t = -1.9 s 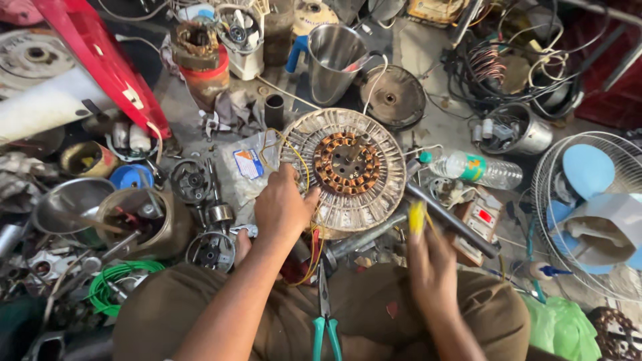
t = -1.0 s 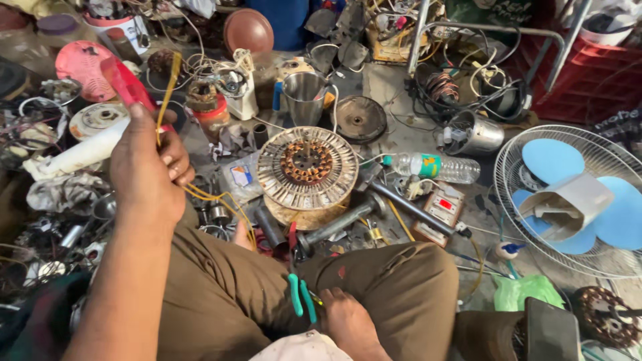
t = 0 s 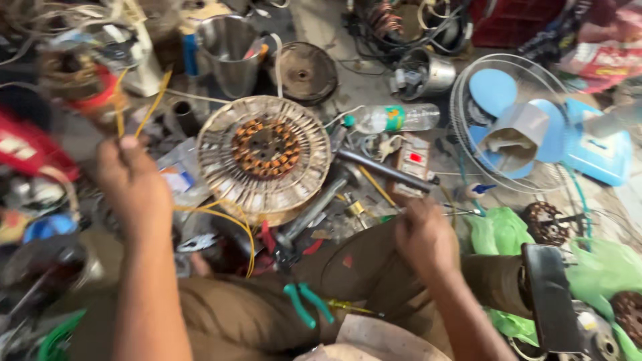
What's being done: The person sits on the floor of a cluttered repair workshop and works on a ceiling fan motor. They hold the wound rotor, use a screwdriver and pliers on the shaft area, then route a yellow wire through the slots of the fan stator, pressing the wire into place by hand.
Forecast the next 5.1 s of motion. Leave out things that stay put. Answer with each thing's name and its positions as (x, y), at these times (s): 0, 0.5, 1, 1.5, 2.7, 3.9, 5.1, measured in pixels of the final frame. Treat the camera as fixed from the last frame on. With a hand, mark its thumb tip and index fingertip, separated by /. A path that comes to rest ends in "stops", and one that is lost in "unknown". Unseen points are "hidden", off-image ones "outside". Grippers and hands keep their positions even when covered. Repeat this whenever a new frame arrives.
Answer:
yellow test wire with black plug: (216, 212) (218, 223) (217, 228) (218, 222) (305, 280) (278, 240) (282, 245)
left hand: (126, 135)/(138, 137) (118, 155)/(135, 158) (107, 162)/(126, 192) (118, 154)/(131, 164) (278, 241)/(278, 230) (231, 167)/(227, 164) (234, 168)/(232, 164)
right hand: (398, 217)/(403, 201) (425, 183)/(434, 159) (429, 161)/(436, 163) (425, 182)/(432, 185) (292, 230)/(280, 227) (337, 176)/(337, 172) (335, 175)/(337, 170)

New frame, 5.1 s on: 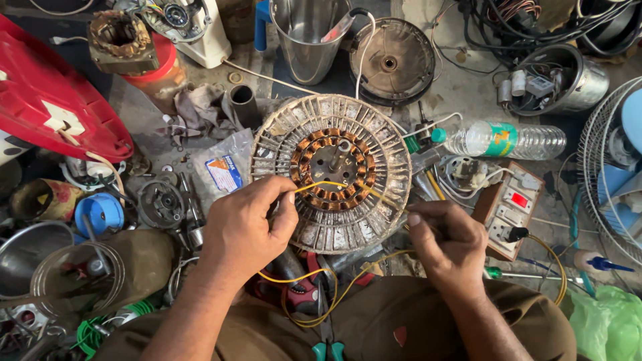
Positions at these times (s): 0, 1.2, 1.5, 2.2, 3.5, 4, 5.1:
yellow test wire with black plug: (331, 301) (317, 302) (320, 301) (327, 301) stops
left hand: (292, 194)/(290, 189) (258, 176)/(250, 172) (263, 176)/(253, 174) (281, 179)/(271, 175) (277, 181)/(266, 178) stops
right hand: (413, 216)/(416, 208) (447, 189)/(443, 180) (437, 193)/(436, 187) (436, 195)/(434, 188) (422, 199)/(423, 195) (423, 198)/(424, 193) (419, 191)/(422, 185)

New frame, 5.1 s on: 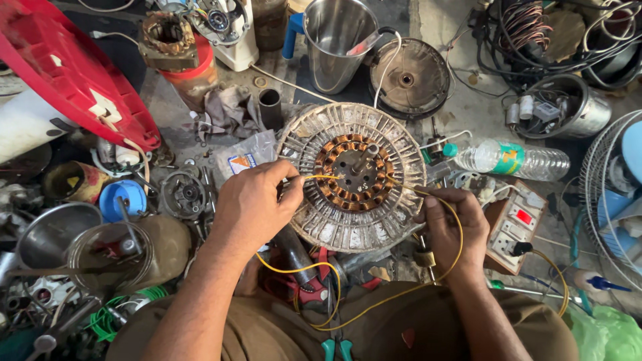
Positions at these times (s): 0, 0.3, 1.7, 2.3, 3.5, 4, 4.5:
left hand: (301, 181)/(290, 177) (300, 180)/(290, 177) (300, 182)/(291, 179) (297, 165)/(288, 162) (301, 163)/(291, 162) (298, 162)/(288, 160) (296, 160)/(285, 160)

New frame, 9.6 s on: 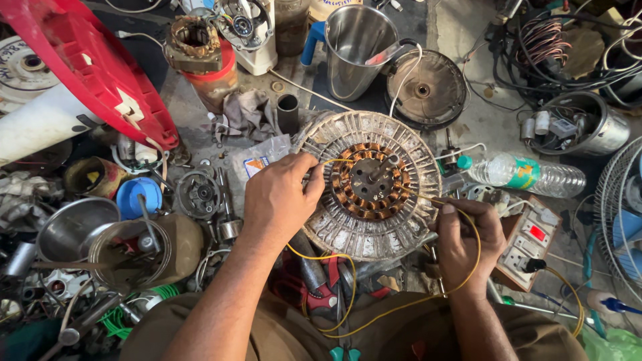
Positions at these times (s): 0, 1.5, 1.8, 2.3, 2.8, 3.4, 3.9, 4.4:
left hand: (320, 168)/(310, 169) (320, 169)/(309, 169) (320, 169)/(309, 169) (320, 169)/(309, 169) (319, 169)/(308, 169) (319, 170)/(308, 169) (318, 171)/(309, 169) (322, 186)/(313, 182)

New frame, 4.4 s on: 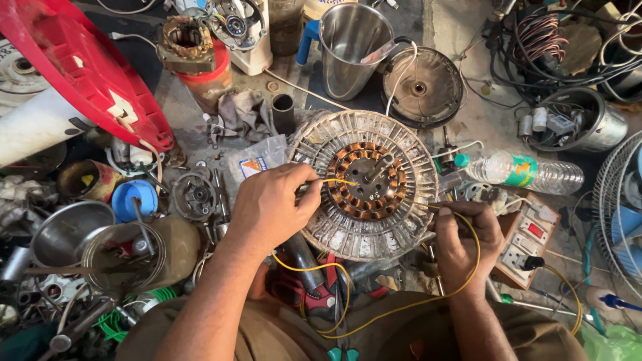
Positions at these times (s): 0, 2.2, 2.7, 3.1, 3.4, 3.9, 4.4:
yellow test wire with black plug: (349, 303) (323, 177) (342, 305) stops
right hand: (445, 211)/(449, 210) (428, 219)/(438, 208) (436, 212)/(439, 210) (438, 211)/(441, 211) (439, 212)/(441, 211) (436, 207)/(439, 205) (438, 206)/(440, 206)

